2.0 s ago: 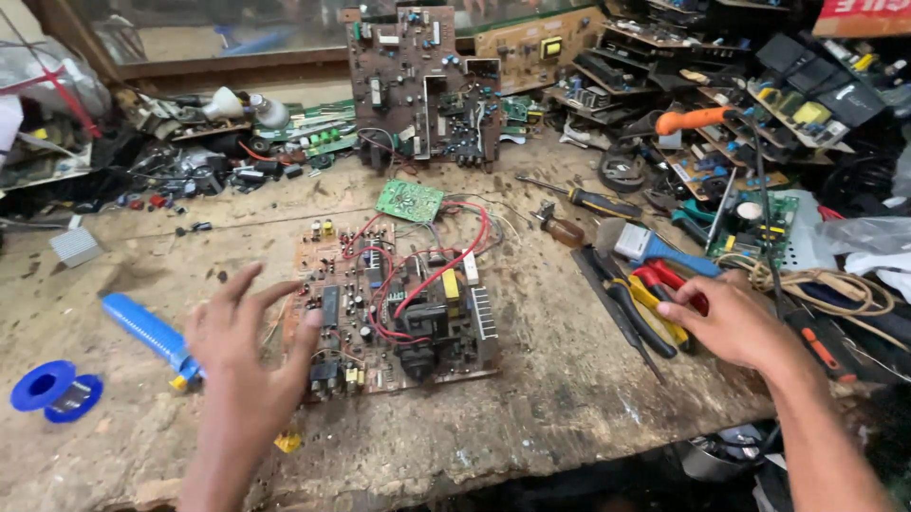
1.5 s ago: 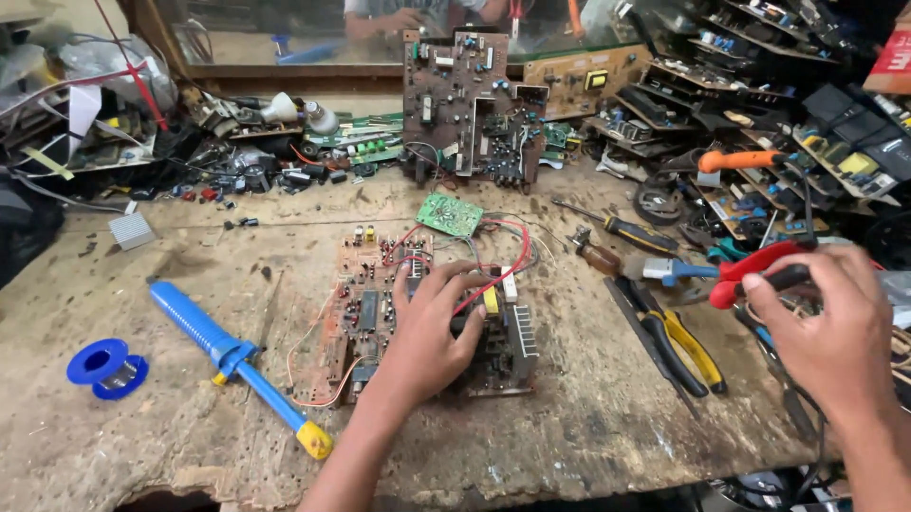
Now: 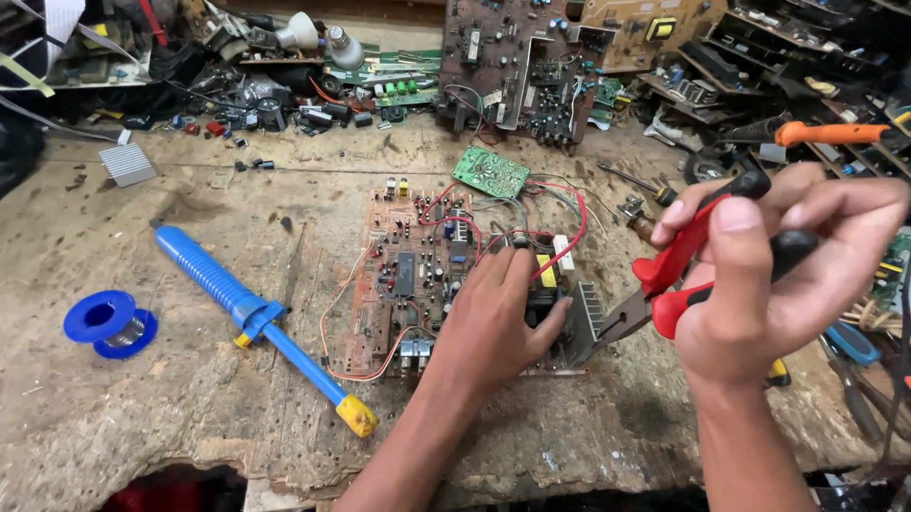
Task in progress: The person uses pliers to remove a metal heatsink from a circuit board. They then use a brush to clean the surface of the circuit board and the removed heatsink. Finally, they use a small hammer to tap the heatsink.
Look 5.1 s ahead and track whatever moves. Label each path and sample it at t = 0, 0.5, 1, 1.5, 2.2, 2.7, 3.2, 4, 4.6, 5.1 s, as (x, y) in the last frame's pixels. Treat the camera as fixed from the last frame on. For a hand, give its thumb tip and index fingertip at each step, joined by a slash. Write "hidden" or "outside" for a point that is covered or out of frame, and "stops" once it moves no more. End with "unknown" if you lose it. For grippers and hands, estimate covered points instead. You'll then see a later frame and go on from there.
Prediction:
red-handled long-nose pliers: (672, 282) (646, 274) (673, 292) (693, 349) (773, 365) (804, 431) (811, 369) (754, 296) (741, 285) (732, 277)
metal heatsink with transistor: (585, 321) (582, 317) (587, 318) (592, 324) (606, 332) (648, 353) (637, 332) (609, 389) (609, 389) (598, 383)
brown circuit board with red wires: (463, 284) (462, 283) (463, 288) (463, 284) (463, 284) (462, 281) (467, 280) (428, 257) stops
left hand: (566, 301)/(534, 282) (557, 300)/(532, 285) (556, 295)/(533, 282) (553, 293)/(534, 275) (558, 293)/(537, 280) (557, 291)/(538, 269) (554, 291)/(534, 275) (507, 260)/(465, 214) (510, 261)/(470, 220) (505, 269)/(475, 224)
right hand: (740, 206)/(801, 220) (650, 178)/(668, 186) (673, 211)/(705, 212) (738, 309)/(772, 315) (854, 337)/(855, 354) (814, 401)/(816, 426) outside/(908, 367) (841, 241)/(791, 201) (654, 278)/(670, 217) (625, 430)/(622, 353)

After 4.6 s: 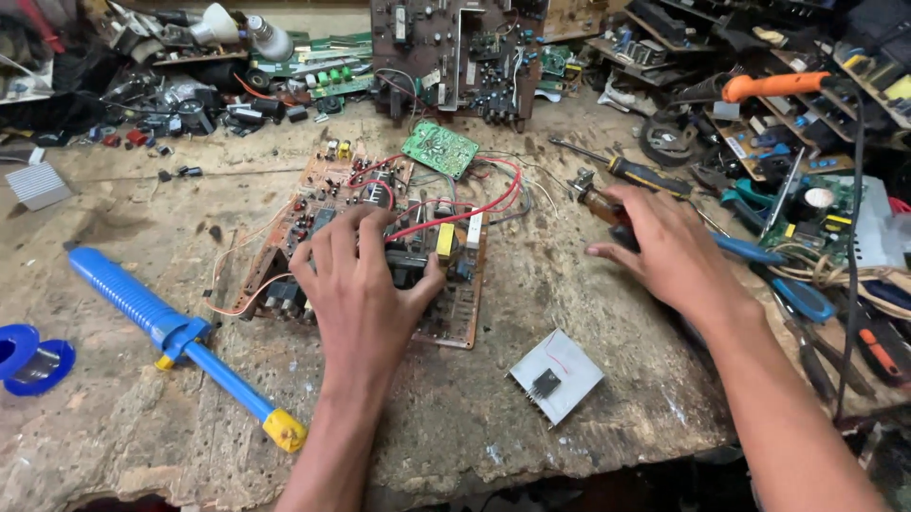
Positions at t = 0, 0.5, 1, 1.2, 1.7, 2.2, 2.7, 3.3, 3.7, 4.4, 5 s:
brown circuit board with red wires: (363, 252) (372, 254) (391, 249) (402, 249) (371, 262) (363, 230) (388, 220) (385, 216) (368, 219) stops
blue-handled brush: (733, 247) (733, 247) (729, 223) (719, 217) (581, 189) (503, 182) (495, 197) (489, 195) (484, 206) (486, 208) (488, 213)
left hand: (436, 256)/(385, 218) (430, 266)/(391, 222) (436, 256)/(396, 225) (443, 251)/(402, 222) (431, 211)/(404, 204) (441, 257)/(421, 189) (455, 223)/(449, 181) (455, 232)/(453, 188) (444, 231)/(447, 194) (444, 233)/(446, 197) (445, 239)/(445, 200)
right hand: (592, 259)/(604, 193) (566, 420)/(562, 340) (741, 251)/(737, 213) (733, 242)/(746, 229) (588, 164)/(595, 146) (535, 203)/(546, 193) (503, 244)/(507, 237) (526, 230)/(531, 215) (534, 220)/(548, 200) (530, 237)/(537, 217) (537, 244)/(542, 224)

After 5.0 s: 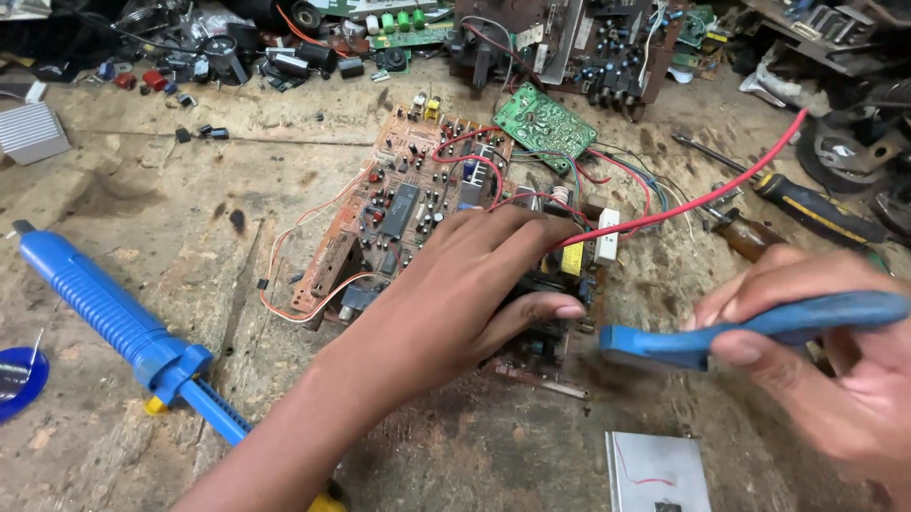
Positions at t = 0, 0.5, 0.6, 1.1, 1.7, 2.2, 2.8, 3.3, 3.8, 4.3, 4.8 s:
brown circuit board with red wires: (455, 256) (459, 254) (458, 257) (462, 265) (465, 272) (473, 269) (473, 267) (475, 265) (480, 266) stops
blue-handled brush: (726, 338) (713, 367) (693, 353) (695, 341) (699, 373) (698, 369) (720, 346) (718, 353) (722, 330) (687, 353) (704, 339)
right hand: (725, 344)/(736, 309) (703, 373)/(714, 343) (681, 365)/(692, 348) (653, 359)/(654, 337) (652, 377)/(657, 379) (648, 386)/(651, 388) (683, 361)/(687, 358) (678, 373)/(690, 378) (688, 341)/(691, 346) (650, 366)/(656, 369) (669, 352)/(670, 357)

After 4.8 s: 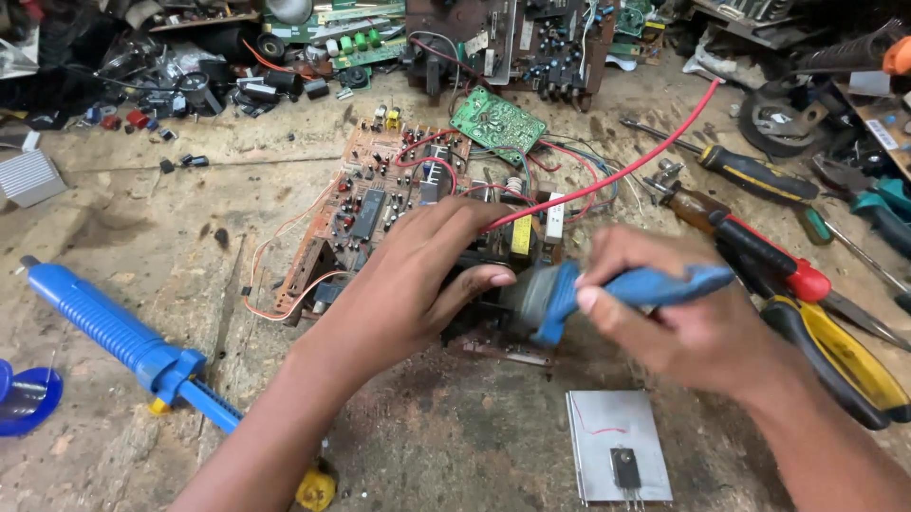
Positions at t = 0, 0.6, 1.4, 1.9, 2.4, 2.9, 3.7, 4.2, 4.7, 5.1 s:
blue-handled brush: (612, 292) (622, 324) (659, 256) (650, 253) (661, 248) (623, 280) (617, 315) (623, 323) (591, 372) (617, 341)
right hand: (583, 305)/(589, 311) (587, 337)/(601, 345) (628, 261)/(641, 267) (621, 261)/(634, 270) (631, 251)/(645, 258) (588, 294)/(600, 293) (584, 318)/(602, 327) (590, 329)/(613, 342) (555, 380)/(567, 380) (579, 348)/(595, 352)

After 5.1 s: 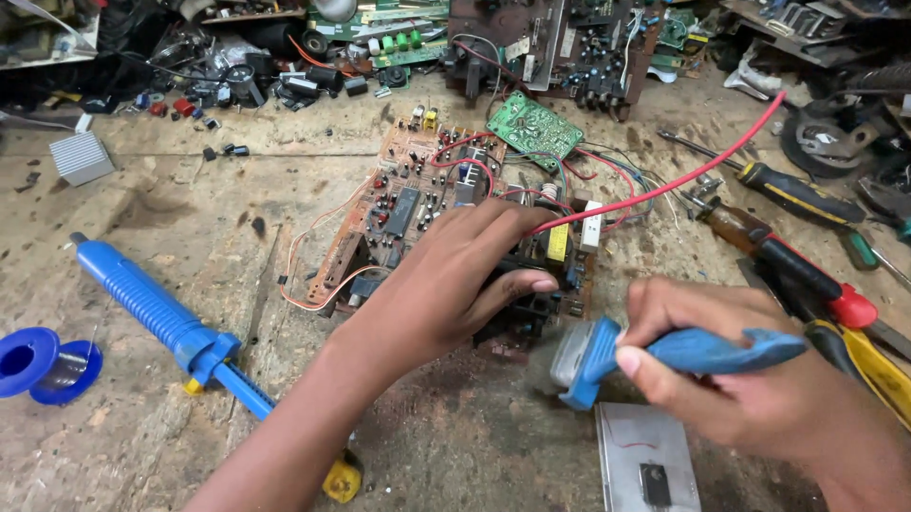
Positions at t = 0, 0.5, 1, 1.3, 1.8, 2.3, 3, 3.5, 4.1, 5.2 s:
blue-handled brush: (662, 353) (687, 321) (681, 318) (690, 297) (706, 286) (678, 312) (679, 324) (657, 358) (660, 313) (693, 305)
right hand: (622, 357)/(637, 363) (647, 325)/(671, 343) (646, 327)/(665, 346) (656, 302)/(679, 325) (675, 288)/(698, 312) (642, 315)/(664, 335) (645, 336)/(665, 351) (622, 359)/(650, 372) (626, 326)/(647, 339) (662, 305)/(694, 340)

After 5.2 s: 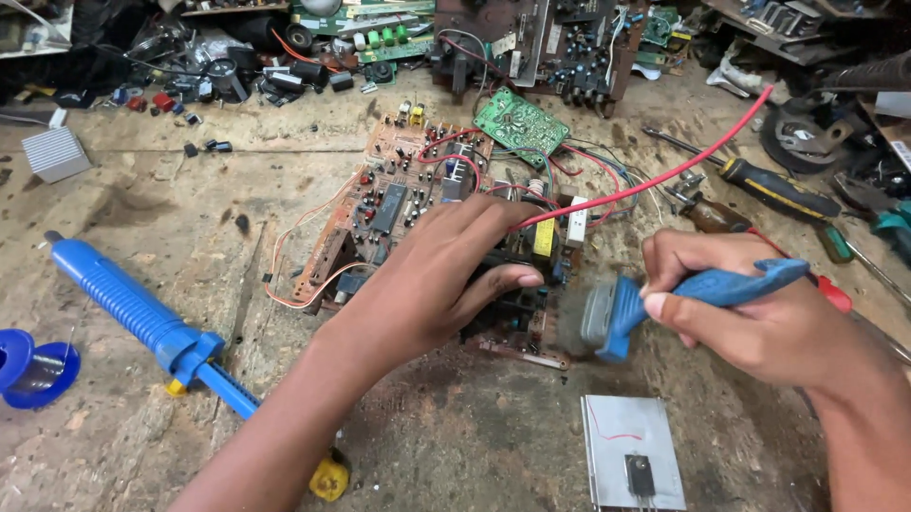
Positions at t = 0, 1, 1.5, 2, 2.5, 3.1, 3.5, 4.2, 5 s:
blue-handled brush: (676, 296) (650, 331) (638, 336) (645, 341) (685, 300) (678, 289) (676, 322) (683, 324) (675, 321)
right hand: (645, 296)/(677, 331) (619, 337)/(651, 353) (602, 343)/(629, 360) (615, 360)/(632, 369) (647, 312)/(665, 334) (649, 295)/(679, 317) (641, 322)/(664, 347) (644, 330)/(679, 353) (636, 325)/(657, 352)

